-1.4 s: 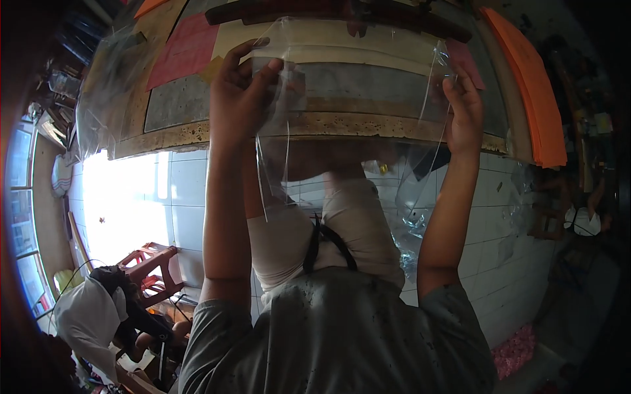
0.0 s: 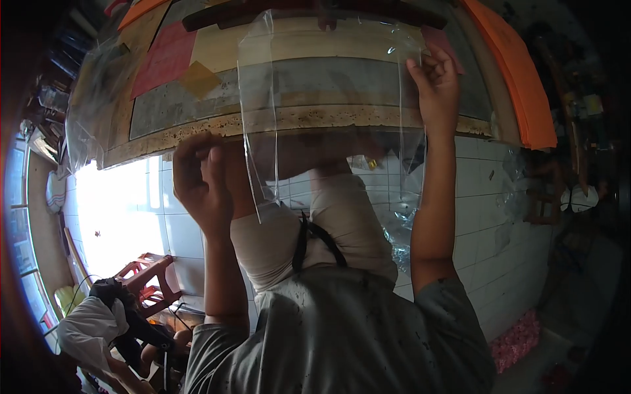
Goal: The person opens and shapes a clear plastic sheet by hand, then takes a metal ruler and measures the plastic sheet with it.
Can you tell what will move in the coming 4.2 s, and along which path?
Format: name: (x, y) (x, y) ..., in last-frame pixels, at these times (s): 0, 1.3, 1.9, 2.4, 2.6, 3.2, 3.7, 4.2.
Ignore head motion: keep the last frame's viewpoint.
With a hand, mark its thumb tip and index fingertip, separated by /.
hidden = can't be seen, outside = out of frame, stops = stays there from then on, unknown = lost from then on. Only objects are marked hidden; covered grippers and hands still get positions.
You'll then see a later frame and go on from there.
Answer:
folded clear plastic cover: (333, 120) (329, 154) (326, 155) (327, 154) (331, 151) (332, 145) stops
left hand: (218, 150)/(208, 136) (251, 190)/(245, 177) (260, 212)/(258, 187) (265, 219)/(264, 208) (265, 221)/(258, 194) (255, 228)/(246, 188) (277, 223)/(278, 206) (277, 224)/(273, 203)
right hand: (410, 61)/(425, 45) (401, 206)/(395, 198) (404, 199)/(397, 195) (406, 196)/(402, 189) (412, 192)/(409, 182) (415, 186)/(414, 173) stops

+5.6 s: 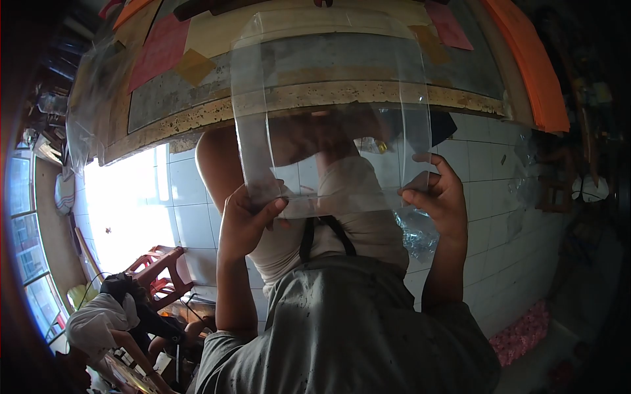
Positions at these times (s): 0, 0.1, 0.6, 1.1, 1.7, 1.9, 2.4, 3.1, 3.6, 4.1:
folded clear plastic cover: (331, 118) (331, 119) (323, 113) (323, 118) (327, 120) (328, 119) (330, 119) (475, 184) (463, 226) (430, 233)
left hand: (285, 200)/(279, 187) (283, 200)/(278, 188) (263, 195)/(264, 185) (264, 199)/(260, 185) (273, 207)/(260, 180) (278, 211)/(264, 184) (282, 211)/(271, 184) (324, 208)/(320, 170) (276, 119)/(254, 91) (274, 117)/(256, 93)
right hand: (406, 195)/(415, 159) (407, 194)/(414, 159) (399, 188)/(402, 161) (400, 193)/(398, 173) (402, 193)/(400, 174) (402, 192)/(401, 173) (390, 199)/(393, 176) (501, 213)/(501, 202) (472, 251)/(472, 248) (437, 282)/(437, 281)

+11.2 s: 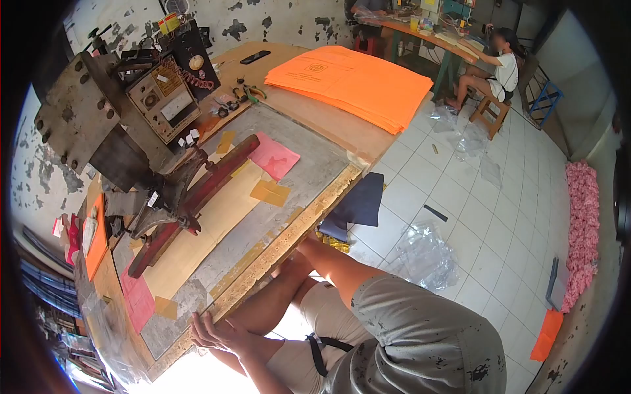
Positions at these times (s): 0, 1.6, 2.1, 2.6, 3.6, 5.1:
flat clear plastic sheet: hidden hidden outside outside (164, 378) (244, 306)
left hand: (224, 316)/(205, 315) (226, 322)/(206, 313) outside outside (219, 384)/(163, 356) (229, 346)/(227, 337)

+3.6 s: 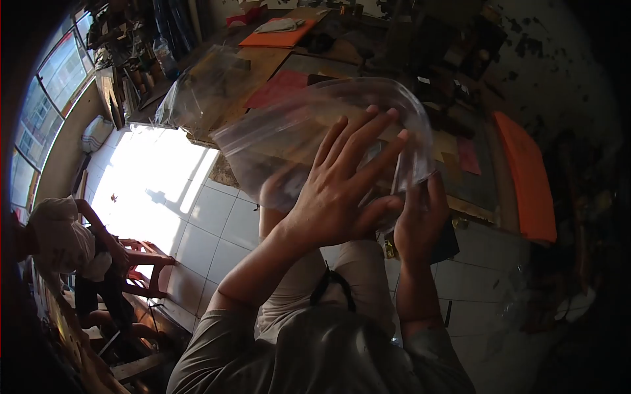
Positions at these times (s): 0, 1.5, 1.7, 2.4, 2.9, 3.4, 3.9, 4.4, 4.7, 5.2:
flat clear plastic sheet: (320, 143) (386, 192) (379, 195) (380, 193) (376, 198) (376, 202) (376, 198) (375, 194) (376, 190) (397, 192)
left hand: (403, 201)/(405, 138) (323, 198)/(323, 192) (317, 198)/(318, 192) (324, 196)/(324, 189) (321, 198)/(323, 195) (320, 184)/(314, 177) (320, 184)/(320, 178) (319, 185)/(315, 177) (308, 172)/(311, 166) (334, 168)/(331, 166)
right hand: (409, 176)/(416, 152) (441, 209)/(432, 206) (434, 210)/(429, 203) (434, 205)/(428, 202) (432, 210)/(430, 203) (435, 200)/(441, 189) (442, 176)/(445, 169) (444, 174)/(446, 167) (450, 171)/(453, 164) (470, 168)/(469, 161)

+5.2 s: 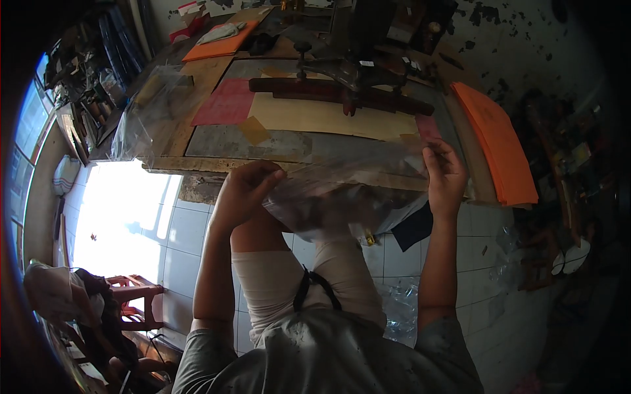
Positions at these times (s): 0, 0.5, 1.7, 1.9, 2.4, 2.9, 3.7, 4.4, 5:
flat clear plastic sheet: (350, 189) (352, 214) (353, 189) (327, 163) (329, 160) (332, 161) (330, 165) (323, 163) (326, 162)
narrow clear plastic strip: hidden hidden (409, 151) (461, 120) (497, 142) stops
left hand: (280, 175)/(278, 173) (368, 167)/(366, 156) (312, 121)/(311, 120) (277, 96)/(278, 96) (268, 100)/(269, 101) (269, 110)/(270, 106) (278, 127)/(283, 130) (264, 118)/(269, 118) (270, 123)/(272, 124)
right hand: (428, 149)/(427, 142) (404, 163)/(402, 152) (461, 140)/(459, 135) (512, 139)/(509, 136) (517, 168)/(527, 169) (385, 171)/(384, 153) (389, 137)/(390, 134) (382, 141)/(383, 130) (384, 144)/(386, 134)

